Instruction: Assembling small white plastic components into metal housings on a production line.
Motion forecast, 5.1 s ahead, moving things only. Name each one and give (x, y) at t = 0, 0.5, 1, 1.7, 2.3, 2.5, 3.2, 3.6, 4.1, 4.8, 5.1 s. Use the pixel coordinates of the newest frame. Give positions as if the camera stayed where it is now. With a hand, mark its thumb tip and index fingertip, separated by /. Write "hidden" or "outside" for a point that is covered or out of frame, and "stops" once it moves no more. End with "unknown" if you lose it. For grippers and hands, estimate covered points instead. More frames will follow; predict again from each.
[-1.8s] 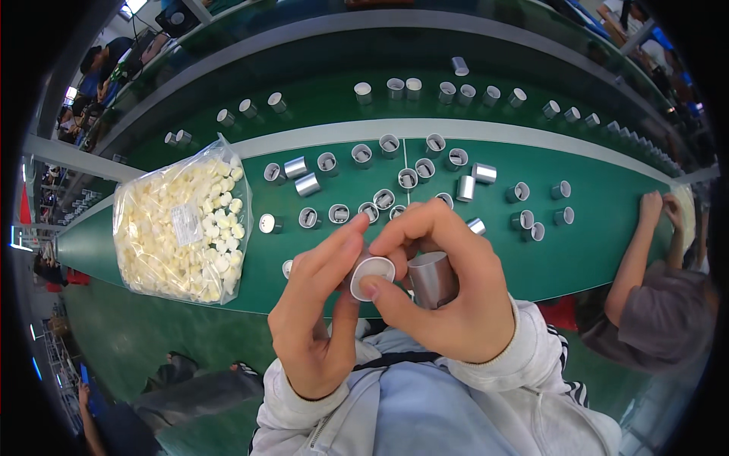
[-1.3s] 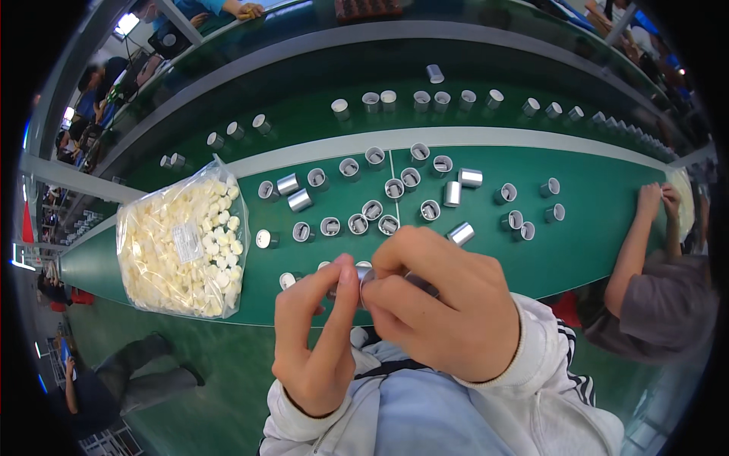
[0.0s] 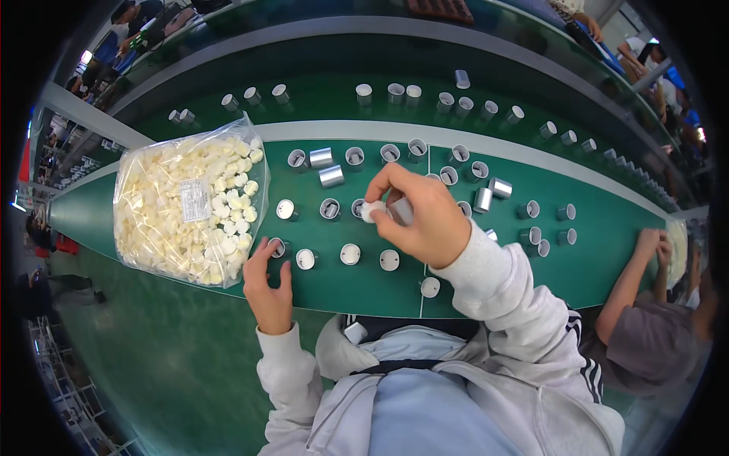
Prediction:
white plastic cap: (374, 211) (330, 256) (297, 278) (317, 170) (365, 64) (355, 77) (348, 88) (344, 88) (322, 84) (284, 78) (266, 76)
metal housing: (401, 211) (400, 257) (374, 175) stops
left hand: (282, 262)/(275, 246) (335, 263)/(333, 247) (297, 281)/(295, 272) (319, 180)/(324, 176) (370, 107)/(363, 79) (364, 108)/(362, 75) (358, 105)/(358, 61) (352, 103)/(351, 66) (317, 84)/(315, 51) (258, 225)/(257, 214) (224, 150)/(231, 142)
right hand: (377, 214)/(379, 200) (379, 253)/(370, 228) (367, 186)/(363, 177) (340, 192)/(327, 163) (388, 82)/(374, 71) (373, 92)/(364, 82) (360, 103)/(354, 93) (361, 104)/(356, 95) (348, 96)/(341, 91) (327, 95)/(325, 91) (323, 61)/(317, 52)

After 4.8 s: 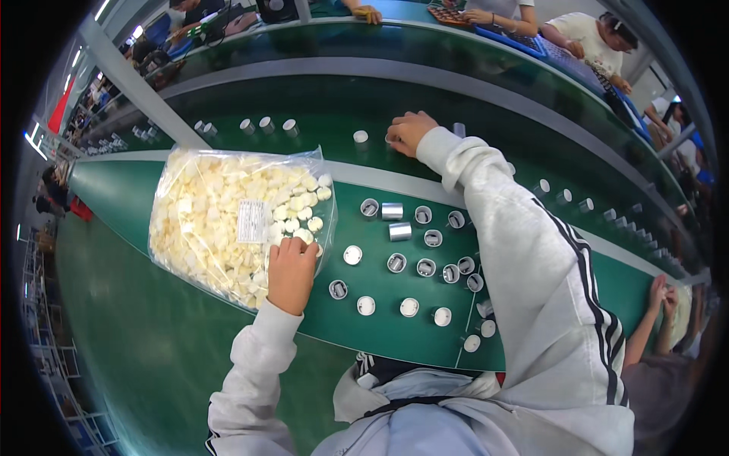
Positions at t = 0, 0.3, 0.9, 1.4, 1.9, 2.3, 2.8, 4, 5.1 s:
white plastic cap: (359, 128) (341, 124) stops
white plastic cap: hidden (319, 180) (426, 124) (419, 147) (409, 149) (404, 147) (397, 147) (383, 137) (383, 137)
white plastic cap: hidden hidden hidden hidden hidden hidden hidden (357, 213) (541, 167)
metal housing: (506, 175) (506, 175) (506, 175) (506, 175) (506, 175) (506, 175) (506, 175) (506, 175) (397, 152)
left hand: (312, 260)/(314, 249) (311, 187)/(316, 180) (391, 149)/(400, 117) (413, 165)/(420, 127) (408, 161)/(414, 125) (402, 160)/(408, 126) (394, 161)/(402, 126) (355, 217)/(358, 187) (387, 157)/(407, 142)
right hand: (394, 146)/(392, 141) (407, 118)/(402, 108) (429, 140)/(428, 127) (423, 159)/(422, 149) (414, 160)/(412, 152) (412, 160)/(408, 153) (404, 158)/(404, 151) (374, 226)/(359, 212) (548, 174)/(548, 162)

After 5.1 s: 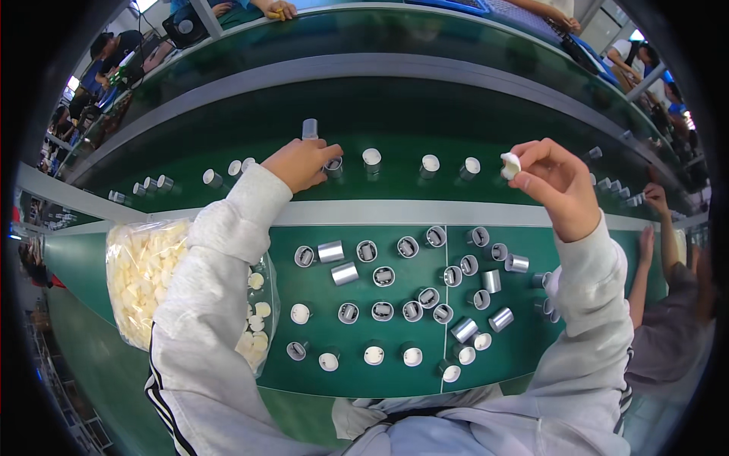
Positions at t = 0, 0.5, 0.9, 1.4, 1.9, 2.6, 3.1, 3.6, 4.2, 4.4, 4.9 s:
white plastic cap: (510, 165) (609, 248) (624, 337) (605, 322) (597, 306) (556, 335) (527, 352) (583, 291) (534, 156) (528, 150) (499, 163)
metal housing: hidden (416, 254) (470, 307) (514, 352) stops
metal housing: (333, 165) (436, 249) (489, 305) (527, 349) stops
metal housing: (310, 129) (310, 129) (310, 129) (268, 138) (290, 139) (233, 128) (266, 155) stops
left hand: (321, 175)/(341, 151) (416, 270)/(432, 244) (507, 350)/(522, 331) (279, 121)/(274, 106) (298, 147)/(298, 121) (251, 136)/(247, 123) (253, 176)/(250, 151) (483, 382)/(497, 364) (479, 252)/(495, 228) (490, 178)/(504, 136) (490, 177)/(499, 137)
right hand: (522, 174)/(520, 156) (612, 262)/(606, 228) (620, 349)/(623, 323) (607, 332)/(610, 310) (595, 319)/(597, 297) (552, 349)/(564, 332) (527, 363)/(529, 357) (585, 294)/(590, 288) (538, 165)/(538, 154) (534, 165)/(535, 154) (503, 174)/(501, 164)

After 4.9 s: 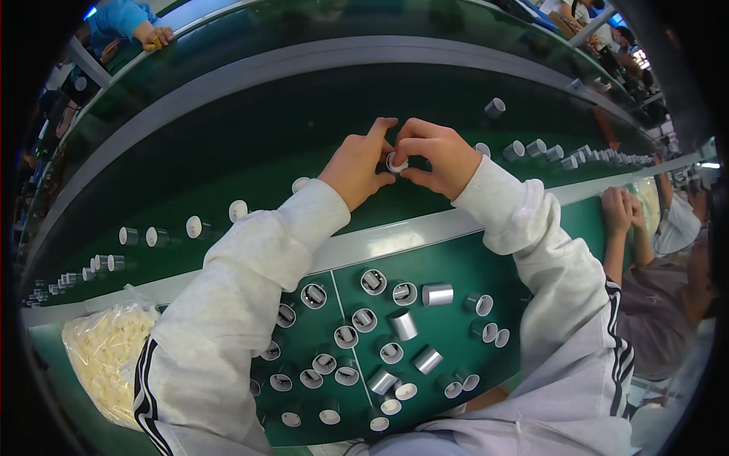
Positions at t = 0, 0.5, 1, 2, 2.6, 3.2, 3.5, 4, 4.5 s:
white plastic cap: (396, 162) (383, 165) (374, 164) (221, 210) stops
white plastic cap: hidden hidden hidden (169, 388) (460, 236) (387, 171) (380, 173) (377, 174) (294, 262)
left hand: (392, 179)/(396, 124) (380, 180)/(381, 129) (372, 179)/(370, 130) (180, 387)/(169, 382) (377, 206)/(377, 157) (372, 190)/(371, 132) (369, 191)/(367, 133) (367, 189)/(365, 133) (121, 329)/(115, 321)
right hand: (408, 173)/(400, 163) (399, 177)/(387, 168) (385, 176)/(378, 166) (379, 253)/(368, 242) (416, 211)/(420, 196) (392, 178)/(389, 167) (377, 186)/(376, 173) (381, 189)/(374, 176) (398, 164)/(391, 147)

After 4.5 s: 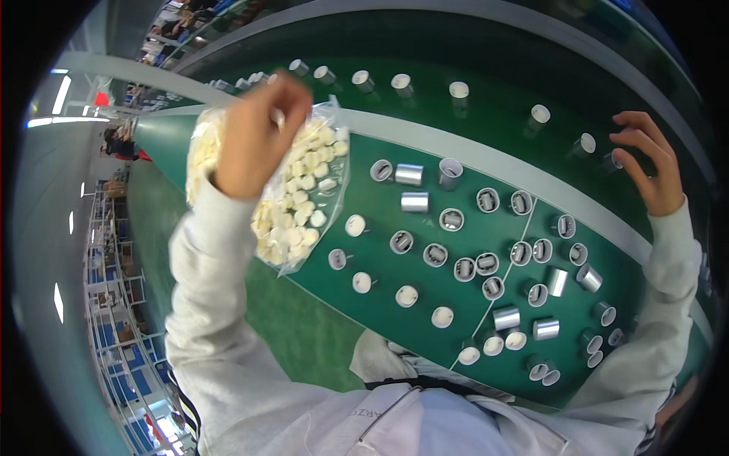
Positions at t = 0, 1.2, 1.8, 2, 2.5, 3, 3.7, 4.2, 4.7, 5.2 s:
white plastic cap: (277, 114) (567, 188) (569, 136) (565, 138) (557, 136) (566, 133) (476, 436) (417, 445) (447, 447) (497, 408)
metal housing: (613, 160) (613, 160) (564, 137) (563, 138) (558, 137) (569, 134) (473, 441) (402, 449) (434, 436) (499, 387)
left hand: (326, 115)/(324, 106) (556, 188)/(558, 182) (556, 149)/(572, 112) (560, 153)/(572, 115) (555, 149)/(567, 110) (563, 151)/(576, 100) (453, 419)/(509, 439) (406, 432)/(394, 420) (421, 417)/(437, 409) (479, 399)/(496, 396)
right hand: (620, 158)/(620, 143) (561, 210)/(578, 200) (569, 148)/(573, 137) (566, 150)/(570, 140) (558, 149)/(559, 137) (569, 157)/(567, 139) (492, 432)/(492, 437) (423, 452)/outside (449, 450)/outside (491, 418)/(513, 413)

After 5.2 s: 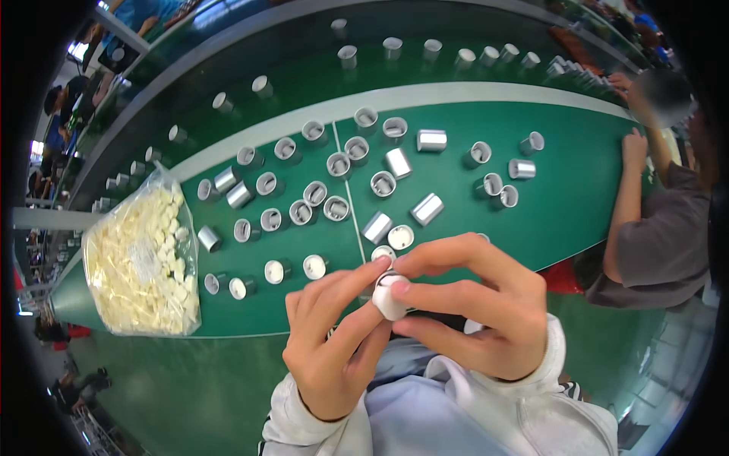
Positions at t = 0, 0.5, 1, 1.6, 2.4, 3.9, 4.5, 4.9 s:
white plastic cap: (390, 298) (370, 316) (356, 326) (358, 319) (310, 302) (237, 342) (232, 81) (159, 127)
metal housing: (387, 283) (361, 318) (355, 328) (357, 322) (311, 305) (239, 344) (233, 83) (160, 130)
left hand: (392, 315)/(392, 292) (376, 324)/(314, 275) (376, 328)/(300, 285) (368, 328)/(307, 286) (335, 317)/(288, 277) (282, 332)/(213, 308) (185, 269)/(172, 257) (189, 241)/(185, 238)
right hand: (408, 318)/(404, 285) (415, 323)/(397, 314) (399, 335)/(379, 325) (393, 334)/(374, 317) (350, 315)/(334, 290) (297, 343)/(261, 326) (242, 82)/(242, 75) (191, 169)/(173, 162)

